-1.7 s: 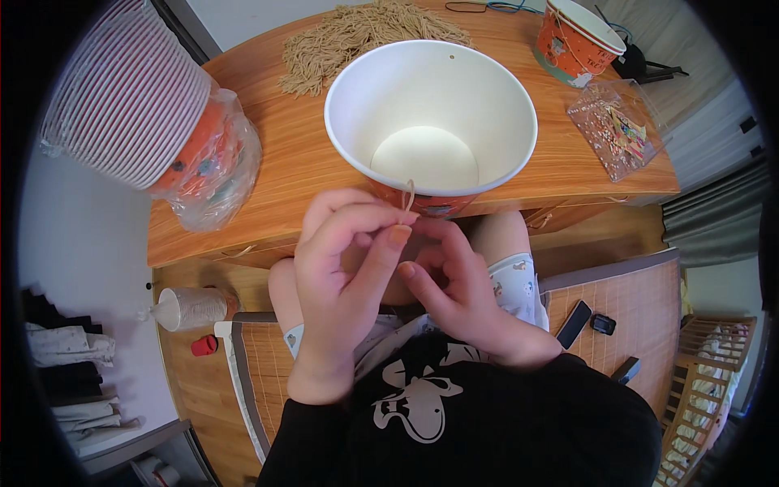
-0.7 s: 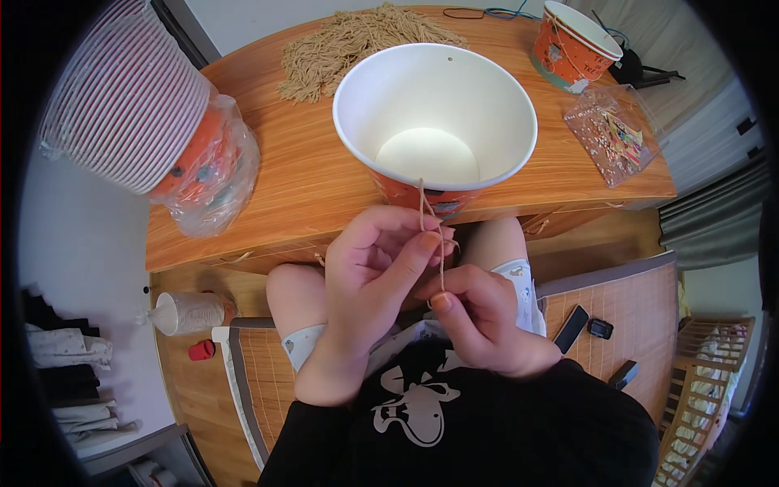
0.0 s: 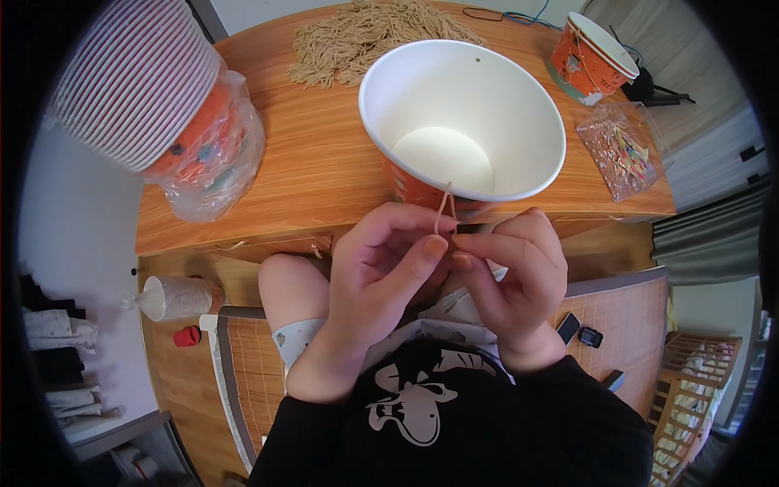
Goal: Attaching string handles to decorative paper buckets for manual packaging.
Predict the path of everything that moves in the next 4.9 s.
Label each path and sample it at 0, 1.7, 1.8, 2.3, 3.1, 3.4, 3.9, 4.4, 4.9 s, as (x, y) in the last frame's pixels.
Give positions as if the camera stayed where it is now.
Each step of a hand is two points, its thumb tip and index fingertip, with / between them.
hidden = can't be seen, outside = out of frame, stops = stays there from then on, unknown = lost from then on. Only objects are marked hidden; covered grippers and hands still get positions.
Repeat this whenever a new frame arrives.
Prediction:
orange paper bucket with white interior: (459, 130) (425, 140) (424, 140) (427, 140) (417, 148) (422, 145) (424, 145) (430, 144) (432, 142)
tan twine string: (446, 215) (421, 243) (433, 232) (438, 234) (427, 240) (415, 250) (422, 258) (434, 247) (419, 247)
left hand: (433, 243)/(436, 215) (439, 248)/(426, 230) (438, 248)/(425, 231) (440, 247)/(427, 233) (436, 250)/(425, 238) (437, 249)/(427, 235) (431, 262)/(424, 243) (428, 255)/(413, 234) (432, 248)/(420, 237)
right hand: (453, 254)/(462, 239) (444, 240)/(452, 219) (460, 239)/(476, 198) (466, 235)/(479, 213) (455, 235)/(476, 204) (446, 250)/(440, 229) (454, 240)/(447, 250) (461, 248)/(477, 250) (457, 254)/(468, 247)

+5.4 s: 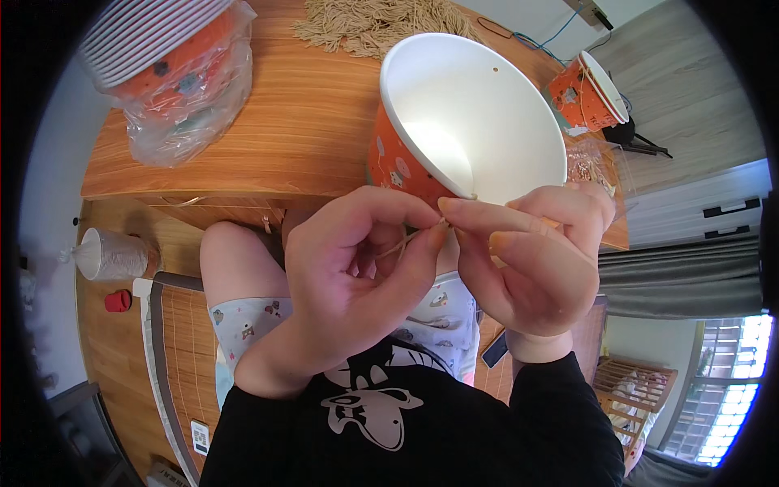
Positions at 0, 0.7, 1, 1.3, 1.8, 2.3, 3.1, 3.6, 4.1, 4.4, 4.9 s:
orange paper bucket with white interior: (464, 127) (468, 130) (468, 132) (468, 130) (466, 128) (469, 132) (489, 129) (489, 130) (519, 175) (487, 279) (509, 167)
tan twine string: (416, 235) (465, 209) (465, 202) (467, 210) (464, 230) (472, 245) (474, 250) (472, 267) (570, 296) (506, 241) (565, 169)
left hand: (431, 236)/(427, 223) (434, 265)/(443, 224) (441, 248)/(448, 219) (442, 249)/(439, 232) (444, 250)/(444, 234) (456, 228)/(482, 204) (463, 227)/(481, 197) (451, 228)/(475, 217) (453, 252)/(420, 206) (312, 171)/(365, 212) (285, 308)/(313, 268)
right hand: (471, 232)/(493, 248) (466, 248)/(477, 241) (466, 254)/(478, 250) (471, 249)/(480, 237) (461, 239)/(468, 217) (452, 267)/(514, 281) (441, 277)/(498, 246) (460, 309)/(509, 300) (611, 330)/(617, 315) (578, 256)/(583, 226) (600, 239)/(602, 217)

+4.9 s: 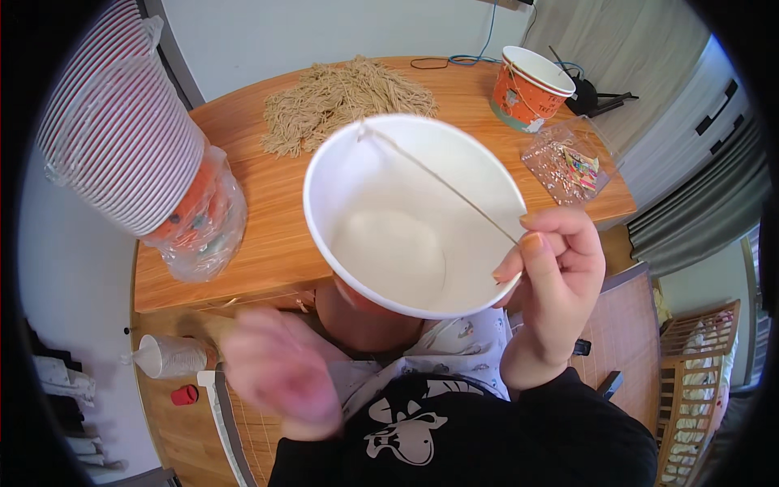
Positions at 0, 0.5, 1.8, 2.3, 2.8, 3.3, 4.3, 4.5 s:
orange paper bucket with white interior: (413, 222) (384, 209) (411, 212) (406, 212) (429, 203) (432, 201) (425, 189) (415, 191)
tan twine string: (463, 198) (422, 225) (476, 266) (426, 294) (417, 279) (449, 267) (417, 251) (415, 250)
left hand: (288, 358)/(296, 332) (400, 297)/(422, 308) (407, 348)/(411, 334) (333, 317)/(344, 327) (344, 267)/(346, 247) (398, 275)/(386, 231) (411, 263)/(384, 215) (412, 261)/(387, 216)
right hand: (521, 241)/(517, 220) (419, 280)/(416, 267) (430, 338)/(410, 322) (447, 298)/(471, 265) (463, 274)/(454, 259) (485, 262)/(479, 249) (455, 237)/(438, 223) (447, 240)/(432, 228)

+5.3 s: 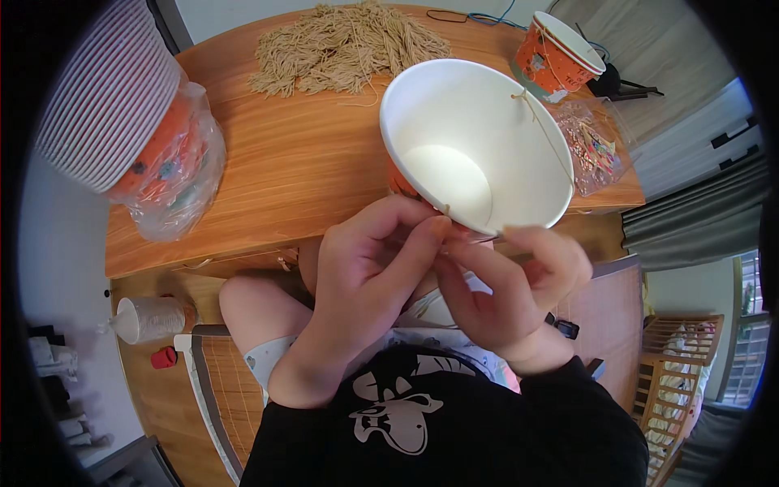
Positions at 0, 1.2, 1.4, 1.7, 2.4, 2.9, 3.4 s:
orange paper bucket with white interior: (472, 151) (436, 132) (434, 131) (437, 134) (439, 131) (448, 126) (448, 56)
tan twine string: (487, 240) (465, 221) (453, 240) (446, 242) (442, 236) (457, 228) (428, 87)
left hand: (433, 225)/(447, 228) (433, 240)/(432, 219) (429, 233)/(426, 216) (428, 240)/(438, 221) (424, 216)/(414, 222) (422, 220)/(419, 210) (414, 87)/(414, 83)
right hand: (457, 254)/(463, 253) (476, 239)/(480, 237) (451, 264)/(463, 252) (439, 269)/(453, 255) (443, 269)/(457, 254) (462, 250)/(476, 237) (445, 106)/(457, 110)

